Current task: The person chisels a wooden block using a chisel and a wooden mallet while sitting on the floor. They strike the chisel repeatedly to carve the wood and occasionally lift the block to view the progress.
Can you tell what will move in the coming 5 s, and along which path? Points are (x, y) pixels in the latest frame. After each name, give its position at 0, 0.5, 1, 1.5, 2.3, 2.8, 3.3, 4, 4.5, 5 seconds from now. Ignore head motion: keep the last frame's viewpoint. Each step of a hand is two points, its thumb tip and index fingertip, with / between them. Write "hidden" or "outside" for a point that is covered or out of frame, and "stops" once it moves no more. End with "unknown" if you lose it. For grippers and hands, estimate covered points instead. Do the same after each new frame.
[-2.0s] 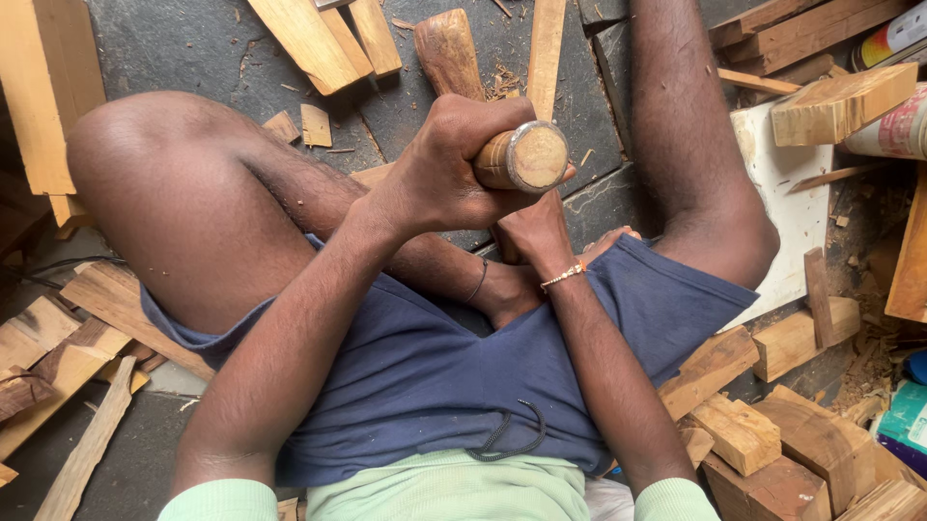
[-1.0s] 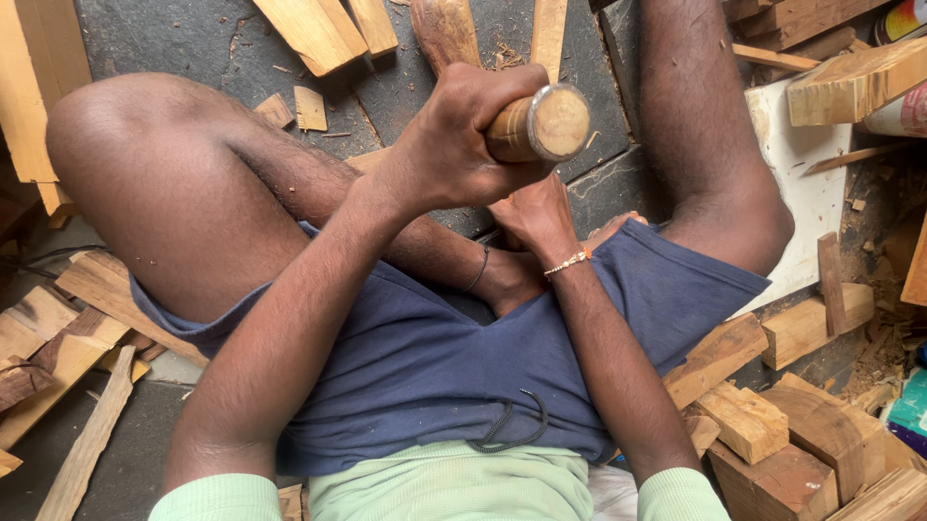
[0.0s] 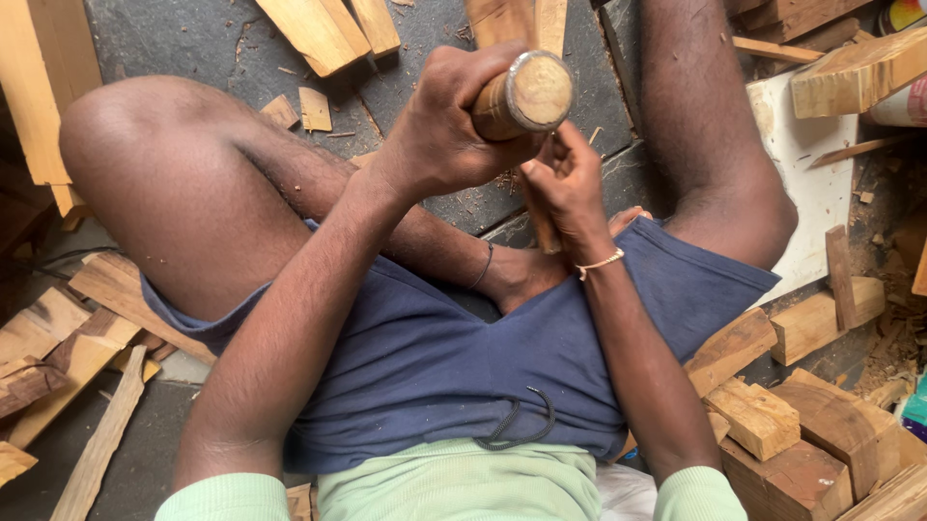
wooden-handled chisel with metal ring: (524, 95) (528, 97) (521, 102) (521, 108) (500, 113) (519, 157) (516, 159) (518, 132) (530, 133) (534, 135)
club-shaped wooden mallet: (527, 152) (798, 128) (730, 207) outside (665, 257) (632, 252) (621, 239) (613, 247) (883, 311) (687, 332)
left hand: (558, 136)/(549, 59) (548, 133)/(544, 71) (540, 137)/(532, 99) (544, 131)/(521, 114) (546, 138)/(532, 125) (555, 184)/(529, 154) (557, 188)/(533, 158) (550, 171)/(525, 141) (551, 168)/(533, 136) (551, 165)/(535, 139)
right hand: (524, 162)/(530, 116) (735, 189)/(848, 94) (696, 276)/(716, 164) (752, 279)/(818, 177) (611, 283)/(624, 264) (591, 272)/(596, 263) (587, 264)/(592, 253) (584, 262)/(589, 251) (800, 330)/(815, 217) (631, 305)/(676, 230)

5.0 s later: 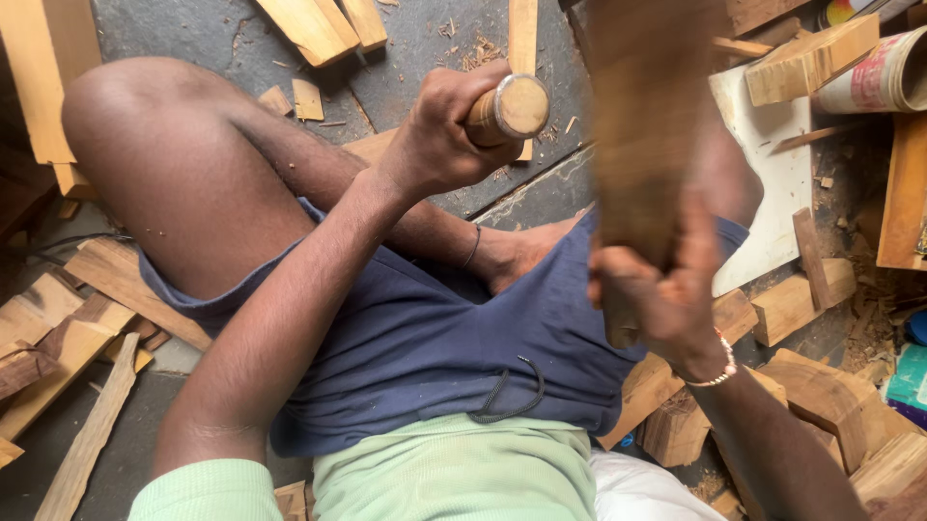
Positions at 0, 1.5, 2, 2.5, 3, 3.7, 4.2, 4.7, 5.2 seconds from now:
wooden-handled chisel with metal ring: (510, 111) (465, 62) (490, 114) (481, 83) (464, 87) (493, 69) (475, 65) (458, 62) (360, 54)
club-shaped wooden mallet: (647, 137) (588, 178) (573, 175) (762, 165) (574, 99) (610, 94) (659, 85) (714, 76) (589, 133)
left hand: (527, 139)/(512, 114) (511, 81)/(479, 72) (527, 139)/(497, 114) (496, 114)/(477, 56) (504, 111)/(498, 79) (517, 100)/(511, 48) (499, 97)/(491, 51) (489, 101)/(455, 23) (437, 39)/(409, 42)
right hand: (610, 255)/(644, 189) (547, 254)/(570, 226) (542, 247)/(558, 222) (626, 256)/(626, 231) (585, 227)/(616, 152) (599, 217)/(641, 133) (634, 196)/(667, 125) (644, 168)/(710, 83) (552, 198)/(568, 175)

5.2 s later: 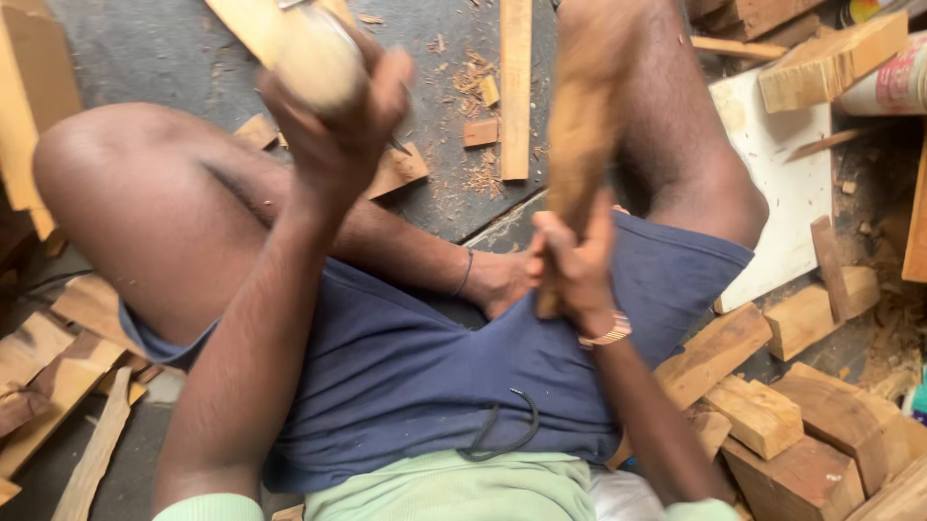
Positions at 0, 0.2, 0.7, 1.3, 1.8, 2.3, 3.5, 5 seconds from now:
wooden-handled chisel with metal ring: (322, 72) (423, 124) (429, 105) (469, 131) (452, 134) (473, 130) (437, 107) (451, 141)
club-shaped wooden mallet: (579, 145) (549, 156) (546, 150) (656, 128) (556, 140) (903, 330) (573, 162) (549, 145)
left hand: (406, 53)/(375, 58) (472, 127)/(438, 134) (475, 116)/(443, 123) (488, 157)/(467, 100) (480, 157)/(464, 109) (490, 149)/(475, 120) (478, 127)/(452, 131) (490, 153)/(489, 127)
right hand: (540, 213)/(558, 188) (522, 220)/(539, 212) (519, 215)/(534, 205) (593, 227)/(599, 169) (545, 274)/(584, 228) (593, 273)/(629, 209) (529, 251)/(572, 196) (571, 280)/(604, 197)

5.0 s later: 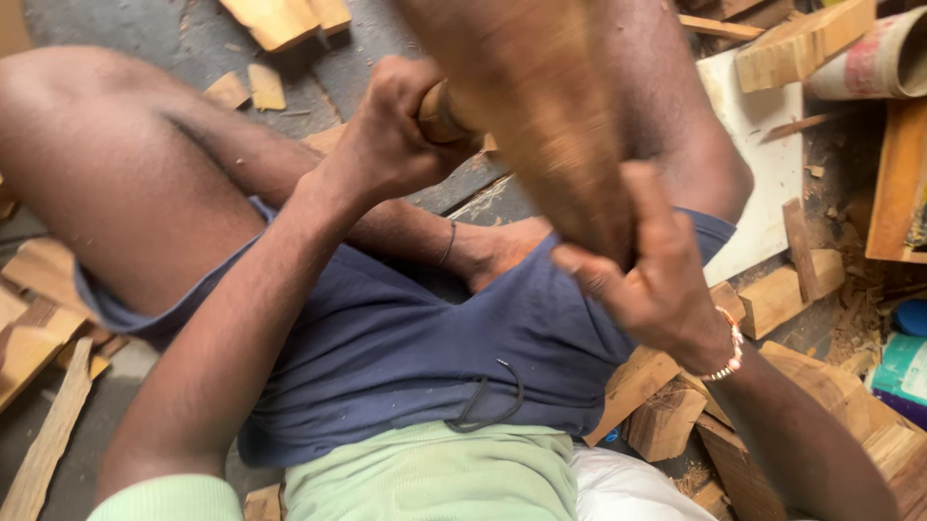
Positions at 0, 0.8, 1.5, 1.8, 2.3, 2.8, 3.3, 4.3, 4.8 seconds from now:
wooden-handled chisel with metal ring: (442, 113) (457, 104) (397, 78) (374, 41) (448, 127) (462, 82) (446, 98) (208, 41) outside
club-shaped wooden mallet: (543, 116) (597, 105) (531, 145) (521, 147) (521, 144) (637, 117) (593, 100) (517, 104) (561, 115)
left hand: (482, 126)/(482, 98) (479, 129)/(468, 105) (465, 102)/(441, 103) (475, 57)/(436, 60) (497, 129)/(462, 118) (489, 108)/(470, 86) (471, 122)/(462, 91) (263, 5)/(237, 8) (547, 56)/outside
right hand: (566, 254)/(598, 170) (573, 245)/(601, 179) (521, 207)/(521, 200) (519, 203)/(513, 200) (519, 199)/(514, 198) (616, 188)/(582, 155) (599, 222)/(629, 145) (512, 215)/(538, 162) (545, 170)/(543, 154)

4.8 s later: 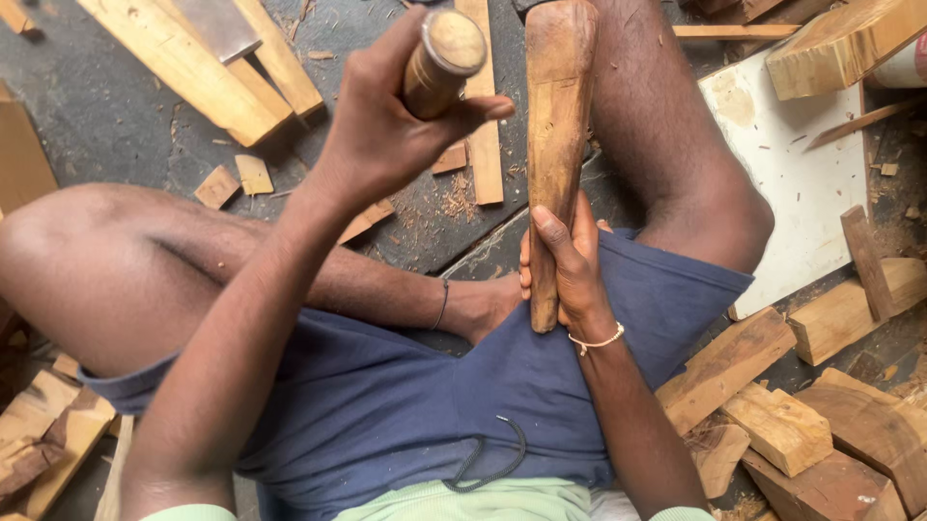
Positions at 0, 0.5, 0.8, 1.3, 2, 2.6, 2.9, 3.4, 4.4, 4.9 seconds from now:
wooden-handled chisel with metal ring: (443, 61) (517, 50) (354, 89) (332, 174) (316, 133) (322, 169) (342, 166) (349, 160) (329, 184) (259, 216)
club-shaped wooden mallet: (555, 148) (576, 141) (576, 145) (521, 143) (418, 146) (495, 161) (488, 167) (451, 146) (370, 147) (483, 157)
left hand: (507, 111)/(463, 54) (534, 89)/(507, 36) (429, 117)/(379, 108) (388, 161)/(365, 173) (349, 130)/(328, 129) (390, 156)/(363, 169) (399, 158)/(375, 171) (393, 164)/(365, 174) (374, 153)/(350, 162) (349, 179)/(324, 192)
right hand: (538, 210)/(543, 186) (557, 199)/(557, 180) (561, 203)/(559, 184) (503, 256)/(523, 212) (482, 287)/(503, 205) (490, 233)/(502, 218) (485, 238)/(498, 226) (503, 290)/(523, 202) (508, 289)/(533, 193) (500, 284)/(521, 226)

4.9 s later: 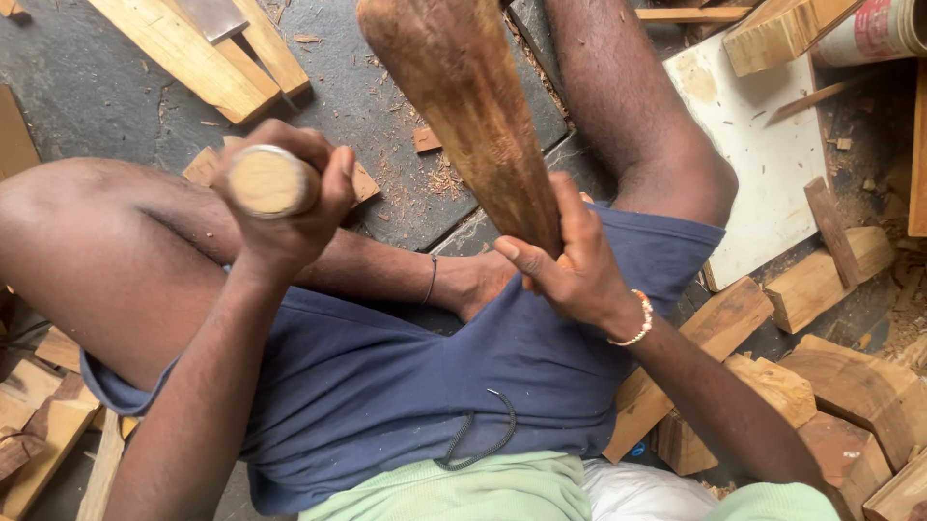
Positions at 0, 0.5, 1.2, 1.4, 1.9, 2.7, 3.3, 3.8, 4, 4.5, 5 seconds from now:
wooden-handled chisel with metal ring: (269, 182) (334, 155) (175, 116) (240, 91) (497, 53) (498, 67) (486, 79) (499, 67) (514, 100) (506, 100) (509, 116)
club-shaped wooden mallet: (478, 123) (474, 113) (452, 133) (497, 126) (554, 122) (601, 109) (555, 126) (579, 123) (585, 120) (711, 145) (580, 148)
left hand: (353, 147)/(330, 160) (387, 160)/(365, 147) (241, 87)/(209, 84) (339, 63)/(313, 58) (520, 89)/(505, 51) (501, 102)/(480, 74) (484, 116)/(471, 75) (500, 109)/(488, 61) (507, 133)/(497, 93) (500, 133)/(485, 94) (497, 153)/(490, 111)
right hand: (499, 243)/(516, 190) (516, 253)/(554, 144) (498, 251)/(524, 189) (489, 205)/(502, 186) (544, 178)/(539, 162) (586, 175)/(565, 162) (555, 175)/(559, 167) (577, 151)/(568, 155) (582, 151)/(573, 153) (704, 187)/(672, 150) (574, 216)/(574, 188)

